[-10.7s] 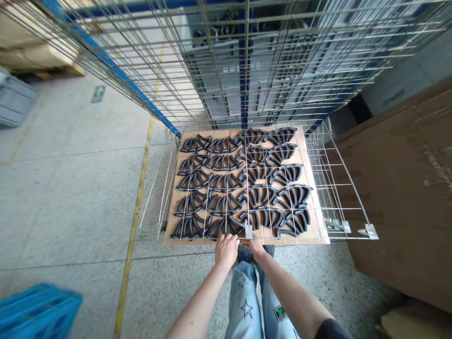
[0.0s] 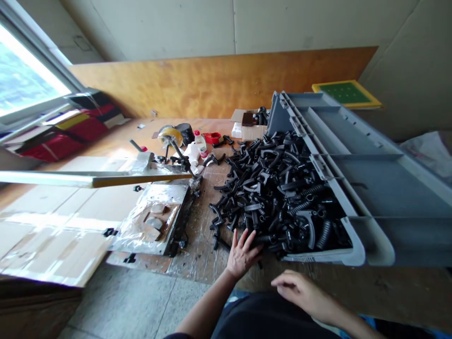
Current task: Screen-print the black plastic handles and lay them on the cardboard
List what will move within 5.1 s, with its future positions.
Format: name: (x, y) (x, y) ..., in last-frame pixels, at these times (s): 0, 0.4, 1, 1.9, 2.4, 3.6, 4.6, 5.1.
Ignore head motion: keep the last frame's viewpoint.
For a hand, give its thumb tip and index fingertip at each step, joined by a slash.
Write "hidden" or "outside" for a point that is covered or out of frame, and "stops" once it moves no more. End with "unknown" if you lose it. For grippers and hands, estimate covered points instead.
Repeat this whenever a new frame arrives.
black plastic handle: hidden hidden (218, 142) (218, 142) (218, 142) (217, 142) (232, 151) (226, 167)
left hand: (257, 259)/(264, 248) (237, 243)/(244, 236) (215, 194)/(218, 198) (207, 160)/(208, 157) (218, 161)/(219, 160) (223, 148)/(221, 145) (234, 153)/(232, 155) (224, 170)/(224, 173)
right hand: (279, 293)/(272, 286) (237, 239)/(238, 234) (218, 166)/(217, 168) (225, 145)/(225, 142) (226, 145)/(225, 141) (235, 148)/(239, 142) (239, 151)/(241, 150) (230, 159)/(231, 161)

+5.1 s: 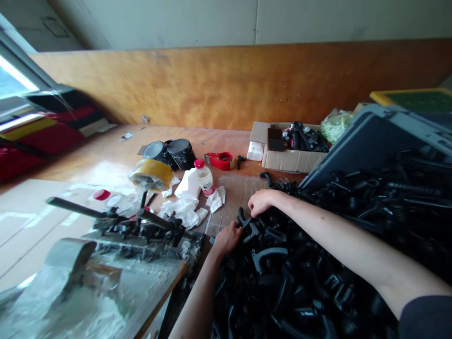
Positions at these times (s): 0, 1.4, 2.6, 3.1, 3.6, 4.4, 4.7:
left hand: (240, 226)/(239, 230) (226, 249)/(229, 242) (231, 273)/(233, 275) (215, 328)/(220, 310) outside outside outside
right hand: (254, 217)/(254, 215) (239, 169)/(243, 166) (246, 253)/(241, 241) (236, 296)/(235, 287) outside/(235, 317) outside outside

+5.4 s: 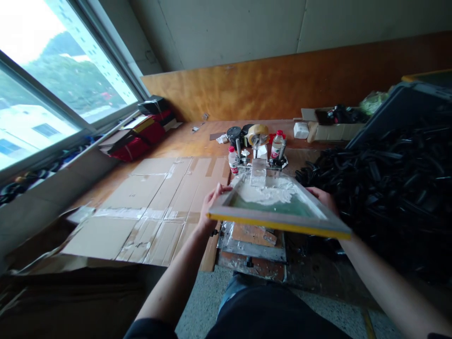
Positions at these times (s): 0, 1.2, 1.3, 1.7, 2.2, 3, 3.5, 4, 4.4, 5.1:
screen-printing frame: (270, 202) (262, 220) (262, 220) (262, 220) (272, 184) (272, 173) (272, 173) (261, 208) (261, 217) (261, 218)
ink-covered squeegee: (258, 172) (260, 228) (262, 225) (259, 223) (254, 163) (254, 163) (254, 163) (254, 163) (251, 193) (255, 223)
black plastic handle: hidden hidden hidden hidden (253, 215) (209, 216) (205, 230) (201, 222) stops
black plastic handle: hidden hidden hidden hidden hidden (302, 203) (258, 216) hidden hidden hidden
left hand: (220, 187)/(231, 191) (234, 225)/(234, 217) (234, 225)/(233, 217) (235, 224)/(233, 217) (220, 179)/(228, 177) (221, 219)/(219, 227) (217, 209)/(214, 213) (222, 197)/(231, 197) (237, 222)/(234, 216) (236, 222)/(234, 217)
right hand: (304, 193)/(299, 191) (265, 226)/(262, 231) (264, 224)/(262, 228) (258, 222)/(255, 221) (292, 185)/(293, 189) (305, 216)/(295, 209) (268, 217)/(263, 213) unknown

